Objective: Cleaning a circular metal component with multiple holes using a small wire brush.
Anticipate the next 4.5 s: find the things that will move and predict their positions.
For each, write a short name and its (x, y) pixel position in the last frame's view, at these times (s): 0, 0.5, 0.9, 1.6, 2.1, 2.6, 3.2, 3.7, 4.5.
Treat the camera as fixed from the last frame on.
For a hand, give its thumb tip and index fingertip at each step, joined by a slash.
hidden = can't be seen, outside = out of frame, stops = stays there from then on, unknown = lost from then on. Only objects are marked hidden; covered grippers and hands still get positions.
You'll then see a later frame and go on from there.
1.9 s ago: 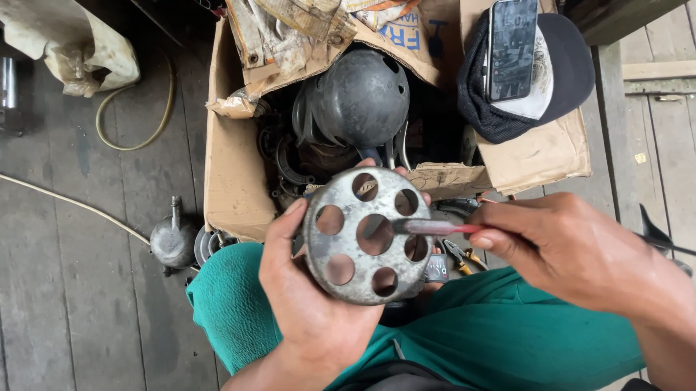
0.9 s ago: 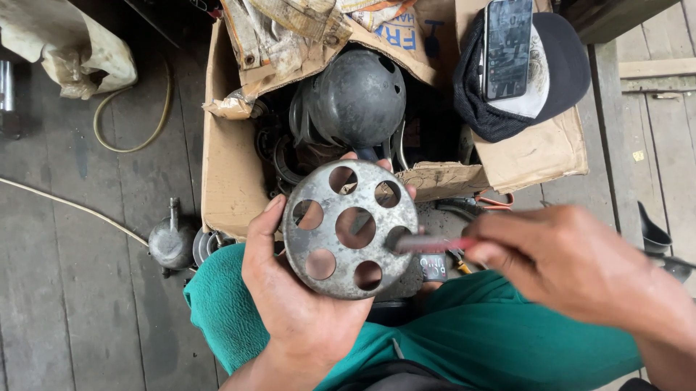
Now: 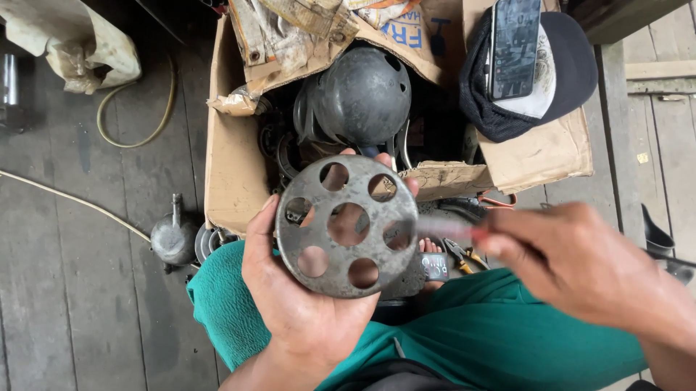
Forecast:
round metal drum with holes: (348, 225) (344, 222) (329, 218) (346, 223) (370, 231) (381, 236) (397, 245) (387, 240) (367, 230)
small red-handled wire brush: (470, 231) (443, 271) (433, 256) (443, 263) (446, 236) (458, 222) (464, 217) (462, 228) (456, 251)
left hand: (274, 196)/(354, 161) (270, 202)/(344, 161) (253, 208)/(325, 160) (269, 206)/(342, 161) (295, 203)/(365, 166) (312, 202)/(383, 164) (332, 205)/(404, 173) (317, 199)/(392, 167) (291, 197)/(370, 158)
right hand: (484, 247)/(482, 243) (466, 277)/(467, 276) (455, 271)/(464, 275) (459, 281)/(462, 277) (464, 266)/(479, 264) (481, 246)/(485, 241) (485, 237)/(497, 241) (487, 244)/(489, 246) (483, 258)/(488, 258)

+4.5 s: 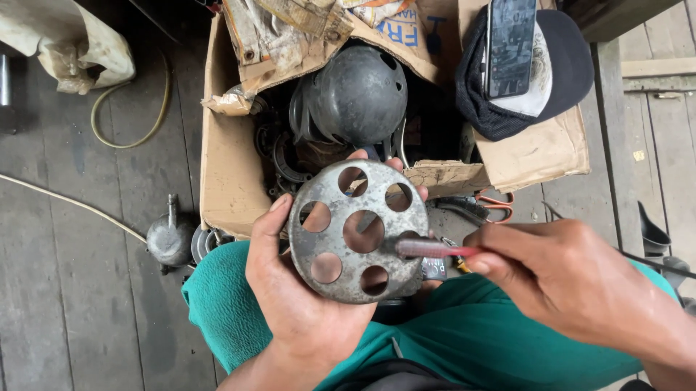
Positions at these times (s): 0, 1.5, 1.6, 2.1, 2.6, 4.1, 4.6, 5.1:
small red-handled wire brush: (451, 251) (453, 248) (451, 251) (446, 263) (445, 259) (438, 258) (432, 263) (441, 257)
right hand: (478, 258)/(484, 258) (479, 264)/(481, 259) (482, 261)/(483, 260) (472, 270)/(477, 267) (472, 269)/(483, 269) (465, 269)/(472, 268) (462, 273)/(470, 271) (464, 275)/(472, 272)

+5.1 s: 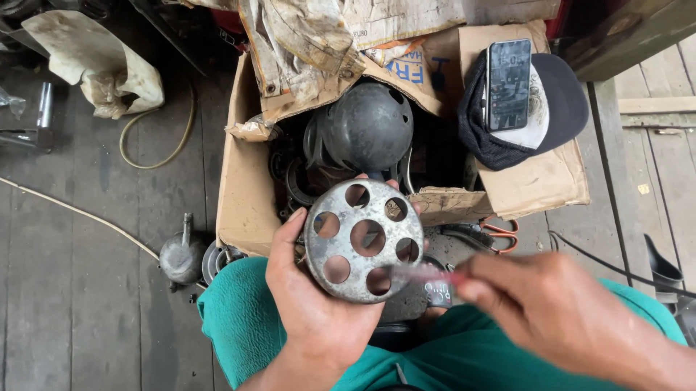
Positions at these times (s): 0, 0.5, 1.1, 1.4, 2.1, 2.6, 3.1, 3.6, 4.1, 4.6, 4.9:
round metal drum with holes: (364, 239) (367, 242) (368, 242) (368, 241) (373, 243) (375, 244) (374, 246) (375, 245) (377, 245) stops
small red-handled wire brush: (445, 276) (445, 264) (440, 279) (441, 273) (442, 275) (446, 263) (448, 256) (453, 246) (454, 254) (450, 280) (449, 283)
left hand: (304, 209)/(362, 178) (304, 211)/(366, 181) (307, 210)/(367, 181) (305, 211)/(365, 181) (315, 210)/(371, 182) (319, 212)/(373, 182) (317, 212)/(370, 182) (317, 211)/(372, 181) (318, 211)/(373, 183) (321, 211)/(377, 186) (323, 211)/(379, 185)
right hand: (466, 293)/(474, 291) (467, 287)/(476, 286) (466, 287)/(473, 287) (469, 286)/(480, 284) (469, 285)/(475, 285) (470, 282)/(472, 279) (471, 280)/(481, 280) (472, 274)/(480, 271) (479, 272)/(480, 268) (477, 287)/(488, 288) (475, 289)/(479, 285)

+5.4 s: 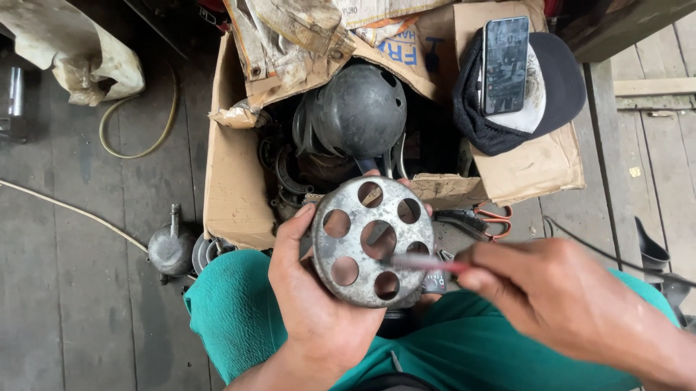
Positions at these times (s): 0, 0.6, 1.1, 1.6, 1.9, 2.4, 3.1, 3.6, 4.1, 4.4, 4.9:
round metal drum with holes: (374, 241) (373, 243) (373, 242) (379, 246) (382, 246) (382, 246) (381, 248) (384, 249) (384, 251) (386, 251) (407, 263)
small red-handled wire brush: (444, 265) (439, 271) (440, 269) (461, 238) (456, 249) (460, 238) (456, 254) (454, 261) (453, 246) (454, 237) (463, 220)
left hand: (311, 204)/(369, 179) (310, 207)/(378, 180) (311, 205)/(373, 175) (316, 207)/(386, 182) (317, 208)/(376, 183) (319, 209)/(383, 182) (320, 209)/(382, 182) (322, 211)/(378, 191) (326, 211)/(388, 188) (329, 211)/(393, 186) (351, 215)/(399, 209)
right hand: (470, 277)/(478, 278) (466, 279)/(474, 276) (468, 278)/(473, 275) (486, 263)/(488, 261) (483, 270)/(486, 265) (484, 265)/(484, 261) (483, 266)/(491, 266) (483, 270)/(484, 268) (478, 266)/(477, 262) (480, 256)/(484, 257) (481, 247)/(499, 253)

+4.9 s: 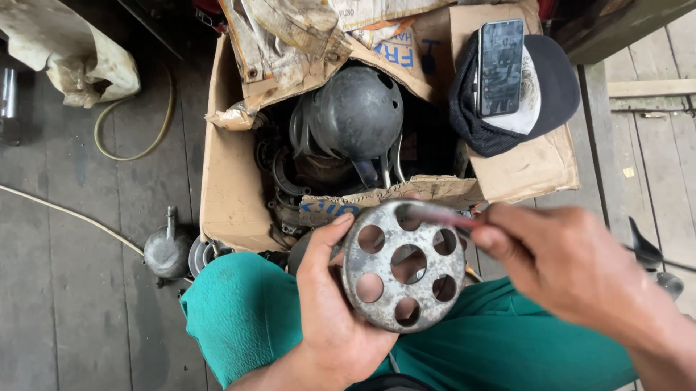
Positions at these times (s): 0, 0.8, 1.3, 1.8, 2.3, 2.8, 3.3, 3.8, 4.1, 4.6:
round metal drum with holes: (403, 264) (419, 280) (416, 274) (405, 261) (385, 247) (365, 239) stops
small red-handled wire brush: (459, 220) (462, 232) (453, 238) (441, 258) (433, 276) (446, 251) (455, 235) (451, 247) (456, 235) (452, 239)
left hand: (348, 216)/(396, 210) (385, 226)/(430, 228) (386, 224)/(430, 212) (358, 215)/(399, 210) (332, 210)/(371, 205) (301, 205)/(347, 188) (302, 203)/(362, 178) (310, 204)/(361, 188) (309, 205)/(362, 183) (308, 203)/(363, 179)
right hand: (477, 247)/(495, 253) (484, 257)/(500, 257) (474, 269)/(493, 264) (461, 280)/(478, 272) (452, 296)/(471, 290) (466, 277)/(480, 272) (479, 254)/(483, 254) (479, 254)/(476, 256) (482, 250)/(478, 248) (483, 243)/(478, 242)

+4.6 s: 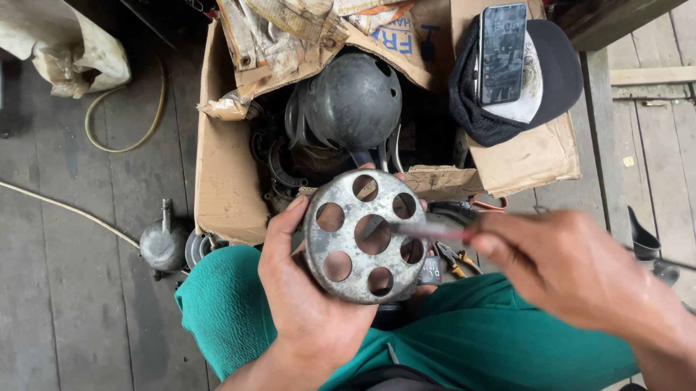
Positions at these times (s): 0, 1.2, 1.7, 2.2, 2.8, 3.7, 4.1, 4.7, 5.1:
round metal drum with holes: (367, 236) (382, 243) (369, 238) (357, 234) (374, 242) (372, 238) (372, 240) (370, 236) (369, 234)
small red-handled wire brush: (450, 232) (459, 219) (467, 217) (469, 233) (460, 230) (464, 237) (459, 250) (462, 229) (450, 256)
left hand: (302, 197)/(360, 172) (323, 203)/(390, 178) (304, 199)/(373, 169) (285, 201)/(362, 170) (307, 204)/(371, 174) stops
right hand: (483, 236)/(477, 234) (486, 232)/(480, 239) (491, 233)/(507, 251) (492, 245)/(493, 254) (485, 241)/(489, 249) (489, 251)/(487, 250) (485, 259)/(479, 255) (486, 255)/(494, 262) (481, 259)/(491, 264)

